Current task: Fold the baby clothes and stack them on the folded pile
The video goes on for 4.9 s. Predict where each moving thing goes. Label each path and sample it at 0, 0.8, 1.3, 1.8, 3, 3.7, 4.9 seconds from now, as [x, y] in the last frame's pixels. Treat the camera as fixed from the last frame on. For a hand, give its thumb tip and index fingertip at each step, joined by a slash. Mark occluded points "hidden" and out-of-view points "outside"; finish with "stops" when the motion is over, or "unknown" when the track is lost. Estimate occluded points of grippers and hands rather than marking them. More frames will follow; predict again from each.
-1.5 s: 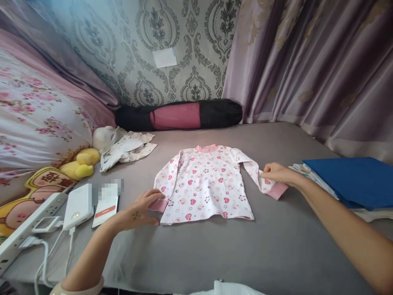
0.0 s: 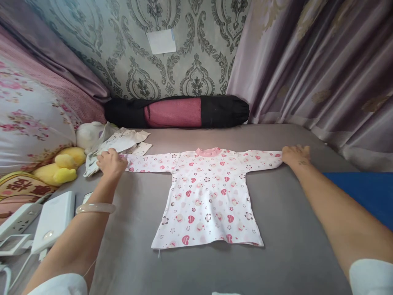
left hand: [125, 157]/[119, 153] [172, 155]/[171, 154] [166, 189]/[158, 195] [169, 215]/[160, 225] [188, 185]/[182, 173] [196, 173]/[193, 164] [219, 172]/[219, 166]
right hand: [285, 151]/[281, 153] [229, 162]/[230, 154] [249, 190]/[256, 202] [245, 226]/[264, 238] [232, 191]/[240, 177] [230, 196]/[229, 181] [280, 160]/[281, 163]

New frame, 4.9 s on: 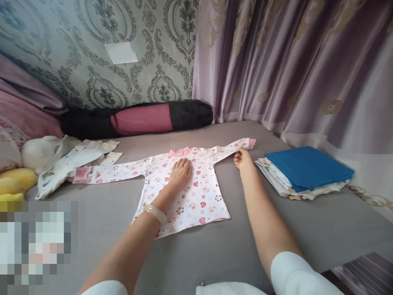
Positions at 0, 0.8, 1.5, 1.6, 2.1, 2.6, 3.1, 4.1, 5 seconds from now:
left hand: [191, 167]/[191, 162] [208, 161]/[208, 154] [217, 161]/[212, 151] stops
right hand: [239, 148]/[240, 150] [249, 142]/[244, 141] [251, 133]/[251, 132] [249, 132]/[250, 130] [234, 128]/[236, 126] [220, 129]/[220, 127] [210, 137]/[211, 134] [207, 141]/[207, 141] [194, 161]/[191, 155]

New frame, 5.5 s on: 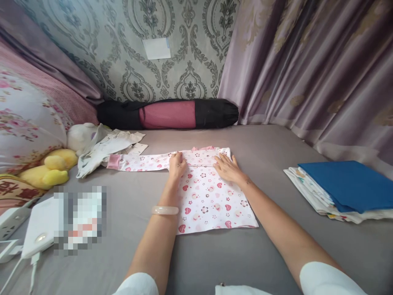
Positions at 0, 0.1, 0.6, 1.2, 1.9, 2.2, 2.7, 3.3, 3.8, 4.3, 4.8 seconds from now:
left hand: [183, 159]/[184, 154] [182, 160]/[184, 154] [181, 158]/[185, 153] [183, 159]/[185, 153] [182, 158]/[185, 158] [183, 158]/[183, 155] [187, 160]/[189, 154] [194, 163]/[190, 156] [171, 151]/[172, 146] [153, 157]/[149, 153] [139, 161]/[130, 158]
right hand: [214, 163]/[214, 157] [209, 158]/[212, 154] [208, 155]/[219, 149] [218, 153]/[228, 148] [209, 154]/[219, 148] [211, 153]/[219, 148] [218, 154]/[224, 148] [204, 154]/[210, 147] [188, 156]/[192, 148] [186, 157]/[190, 149] [170, 161]/[173, 153]

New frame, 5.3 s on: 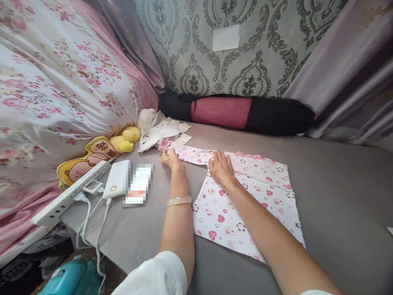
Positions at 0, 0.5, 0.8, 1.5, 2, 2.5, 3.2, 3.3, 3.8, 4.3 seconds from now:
right hand: [211, 160]/[215, 152] [211, 160]/[215, 152] [211, 160]/[214, 152] [210, 161]/[213, 152] [217, 158]/[219, 148] [274, 164]/[268, 163] [271, 168]/[272, 163] [271, 168]/[271, 165] [280, 171]/[281, 167] [248, 170]/[245, 160]

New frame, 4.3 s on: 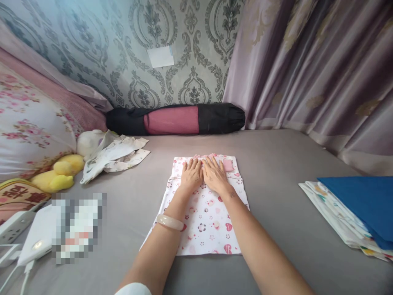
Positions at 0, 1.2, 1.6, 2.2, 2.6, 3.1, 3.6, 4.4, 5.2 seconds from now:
white baby shirt with pink print: [204, 202] [204, 201] [204, 201] [204, 201] [204, 198] [203, 201] [203, 199] [202, 207] [201, 193]
left hand: [201, 170]/[201, 161] [190, 165]/[183, 160] [187, 164]/[179, 159] [197, 167]/[193, 160] [198, 172]/[193, 162] [198, 224]/[200, 200] [179, 216]/[179, 197] [160, 237]/[147, 243] [147, 192]/[152, 193]
right hand: [204, 169]/[202, 161] [217, 165]/[222, 158] [223, 163]/[229, 158] [213, 166]/[213, 158] [212, 172]/[213, 162] [208, 223]/[206, 202] [230, 215]/[225, 198] [252, 234]/[258, 241] [259, 201]/[252, 195]

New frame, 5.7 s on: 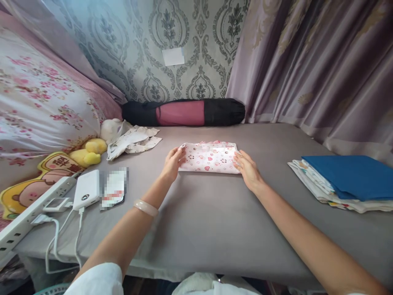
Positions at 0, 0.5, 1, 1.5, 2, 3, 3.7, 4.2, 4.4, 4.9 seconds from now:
left hand: [182, 147]/[183, 147] [188, 143]/[186, 141] [190, 146]/[184, 141] [195, 152]/[191, 143] [208, 150]/[207, 143] [208, 152]/[208, 146] [205, 150]/[203, 144] [205, 151]/[201, 146] [200, 150]/[194, 144] [198, 149]/[191, 144]
right hand: [238, 157]/[239, 148] [231, 148]/[232, 139] [229, 150]/[233, 143] [226, 153]/[227, 145] [210, 151]/[209, 145] [210, 152]/[208, 146] [209, 152]/[208, 145] [211, 151]/[212, 145] [215, 150]/[217, 144] [219, 149]/[222, 144]

